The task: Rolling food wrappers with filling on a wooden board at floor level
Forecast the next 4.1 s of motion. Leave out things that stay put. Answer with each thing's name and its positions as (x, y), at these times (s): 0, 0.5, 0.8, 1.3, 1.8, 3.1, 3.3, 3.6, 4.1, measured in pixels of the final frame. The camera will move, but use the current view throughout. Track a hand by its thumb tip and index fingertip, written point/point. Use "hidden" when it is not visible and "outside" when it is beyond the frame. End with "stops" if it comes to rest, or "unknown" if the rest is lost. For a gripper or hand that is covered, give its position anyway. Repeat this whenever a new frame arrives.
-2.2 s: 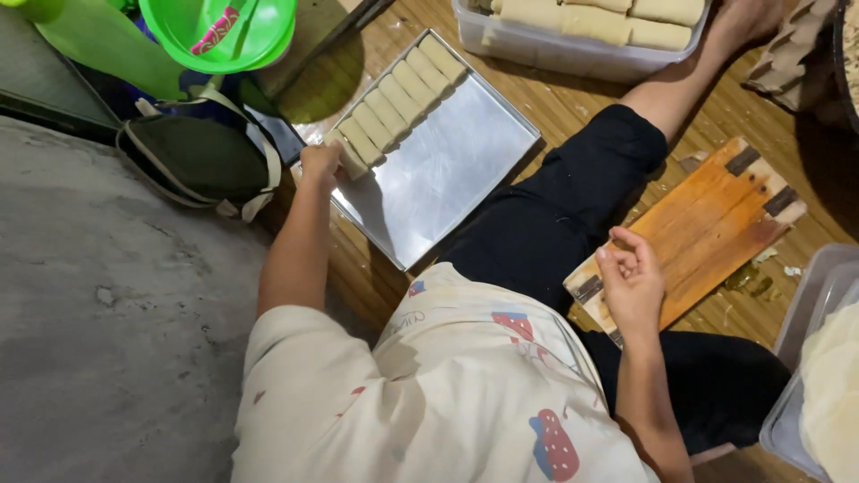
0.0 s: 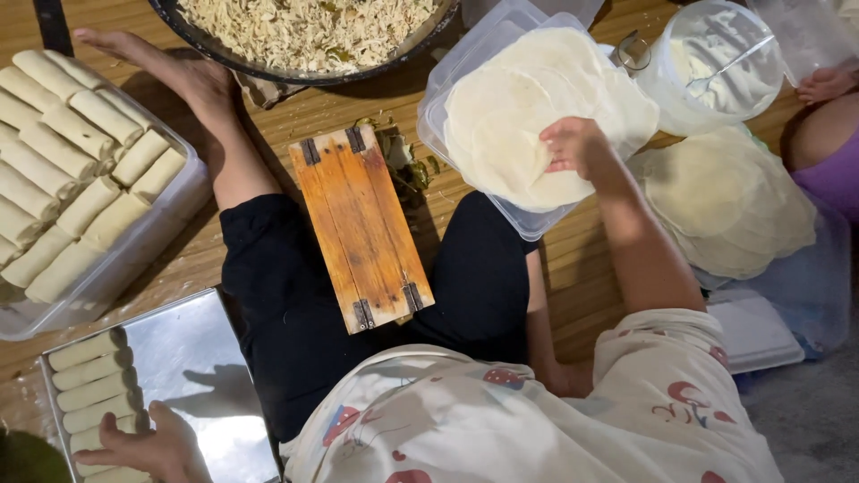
thin pale spring roll wrapper: (540, 164) (570, 154) (631, 152) (715, 92) (402, 146) (337, 255) (325, 246) (353, 253) (328, 174)
right hand: (554, 143)/(545, 133) (570, 133)/(580, 132) (678, 141)/(676, 136) (749, 55)/(742, 58) (450, 121)/(442, 103) (370, 243)/(372, 231) (372, 229)/(365, 217) (398, 227)/(389, 215) (376, 182)/(365, 173)

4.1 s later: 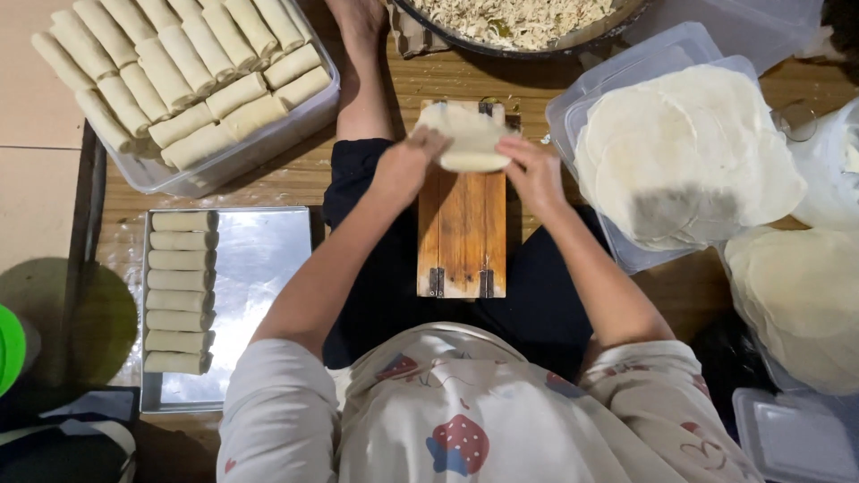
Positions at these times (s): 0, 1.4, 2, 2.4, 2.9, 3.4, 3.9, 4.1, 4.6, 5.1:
thin pale spring roll wrapper: (466, 138) (454, 158) stops
portion of shredded filling: hidden hidden outside (482, 85) (446, 188) (451, 189) stops
left hand: (427, 153)/(446, 141) (443, 206)/(424, 170) (444, 204)/(425, 170) (438, 206)/(426, 171) (439, 205)/(429, 202) (436, 198)/(436, 191) (442, 195)/(437, 191) (455, 199)/(453, 192) (459, 191)/(459, 190) (454, 189)/(452, 195)
right hand: (503, 161)/(496, 149) outside outside (497, 94)/(493, 70) (469, 191)/(451, 181) (451, 200)/(452, 182) (517, 166)/(522, 161) (507, 179)/(505, 164) (467, 200)/(464, 193) (468, 196)/(463, 187)

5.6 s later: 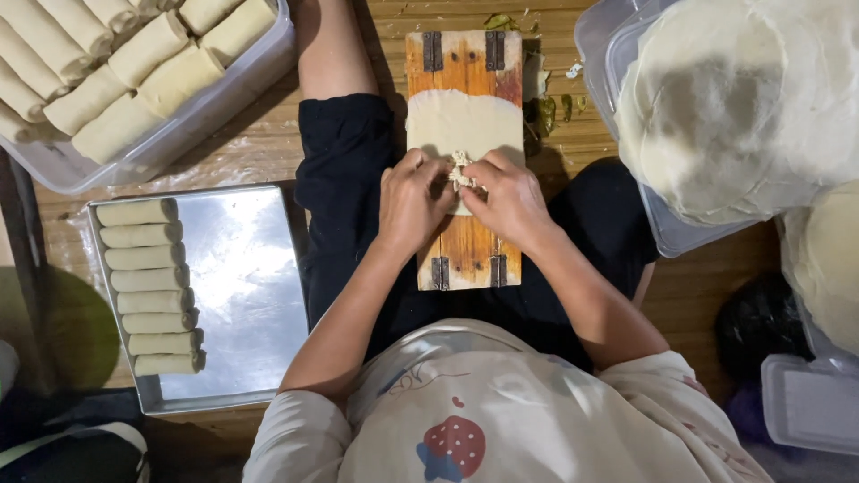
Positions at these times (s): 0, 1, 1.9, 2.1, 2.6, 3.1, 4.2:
portion of shredded filling: (462, 172) (464, 178) (476, 180) (478, 180) (485, 177) (475, 177) (465, 164)
left hand: (454, 186)/(447, 174) (450, 199)/(447, 168) (457, 196)/(458, 171) (467, 197)/(472, 171) (489, 188)/(490, 168) (457, 202)/(455, 202) (448, 183)/(446, 181)
right hand: (465, 187)/(468, 177) (461, 195)/(460, 166) (497, 199)/(502, 177) (496, 198)/(498, 185) (521, 182)/(520, 176) outside (490, 175)/(487, 171)

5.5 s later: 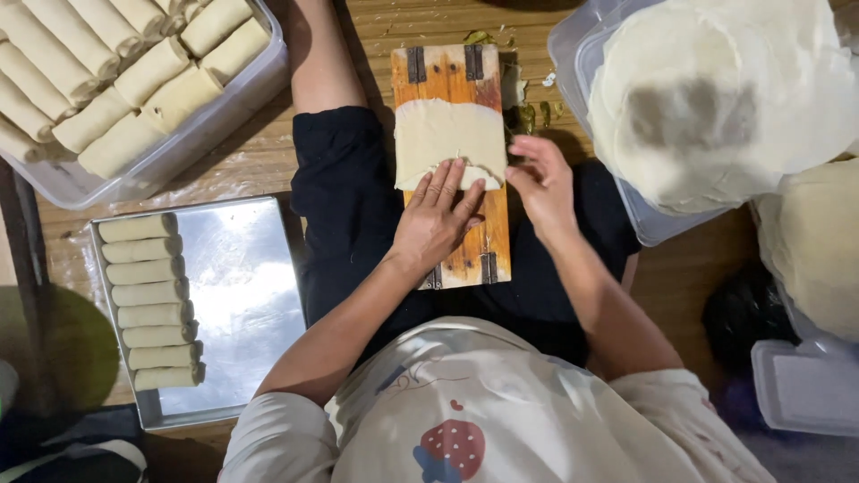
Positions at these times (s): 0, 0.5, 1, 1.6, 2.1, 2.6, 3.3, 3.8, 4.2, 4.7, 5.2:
thin pale spring roll wrapper: (450, 145) (454, 148) (439, 148) (434, 148) (426, 155) (405, 146) (415, 151) (419, 152) (421, 149) (418, 150) (413, 150)
left hand: (484, 216)/(484, 177) (484, 215)/(483, 182) (460, 204)/(471, 173) (467, 206)/(462, 166) (416, 196)/(388, 181) (393, 186)/(385, 187) (409, 183)/(408, 176) (437, 191)/(417, 163) (434, 196)/(418, 160) (413, 183)/(414, 173) (423, 189)/(416, 173)
right hand: (504, 174)/(514, 143) (492, 241)/(501, 209) (476, 248)/(497, 208) (488, 247)/(500, 212) (448, 203)/(448, 190) (406, 181)/(403, 176) (411, 138)/(413, 105) (432, 129)/(433, 112) (455, 138)/(454, 129) (420, 124)/(423, 125) (419, 125)/(422, 122)

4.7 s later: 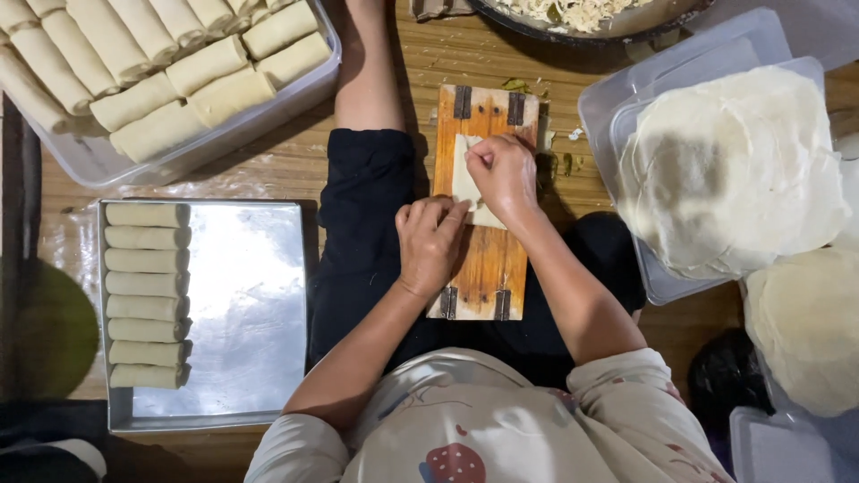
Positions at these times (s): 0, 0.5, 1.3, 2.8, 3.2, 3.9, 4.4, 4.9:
thin pale spring roll wrapper: (472, 184) (467, 184) (479, 184) (484, 170) (487, 167) (490, 157) (492, 127) (475, 188)
left hand: (468, 215)/(471, 206) (475, 222)/(472, 205) (479, 225)/(479, 211) (469, 190)/(473, 175) (473, 199)/(483, 173) (475, 174)/(485, 143) (479, 149)/(479, 114) (466, 183)/(459, 171)
right hand: (471, 159)/(474, 161) (470, 160)/(473, 158) (489, 174)/(490, 167) (507, 184)/(502, 176) (502, 197)/(503, 180) (502, 176)/(507, 145) (502, 145)/(506, 118) (494, 187)/(500, 179)

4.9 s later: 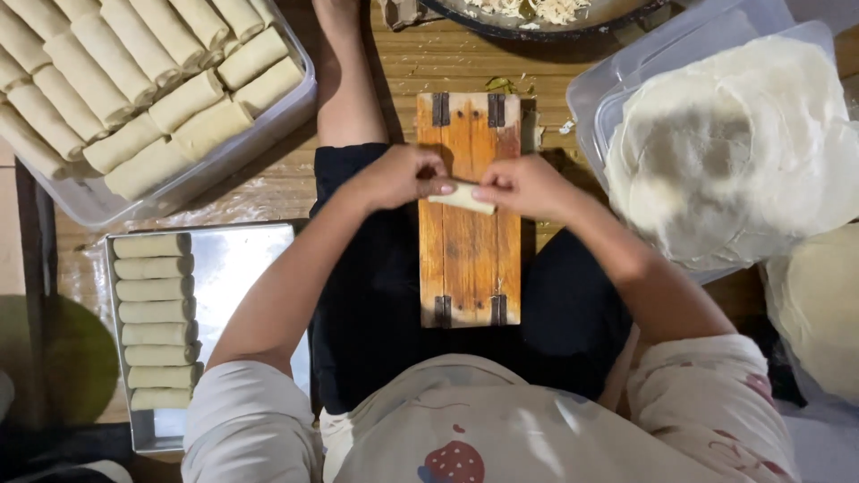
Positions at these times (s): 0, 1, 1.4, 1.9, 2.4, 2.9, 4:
thin pale spring roll wrapper: (462, 196) (445, 209) (348, 285) (157, 432) outside outside (113, 445)
hinged wooden board: (470, 211) (470, 211) (470, 211) (470, 211) (470, 211) (470, 211) (579, 311)
left hand: (451, 192)/(445, 180) (424, 174)/(413, 139) (360, 272)/(347, 252) outside outside outside (423, 143)/(426, 143)
right hand: (481, 195)/(488, 186) (454, 216)/(450, 189) (373, 275)/(362, 256) (180, 418)/(177, 400) (102, 475)/(87, 464) (104, 452)/(106, 450) (577, 319)/(580, 308)

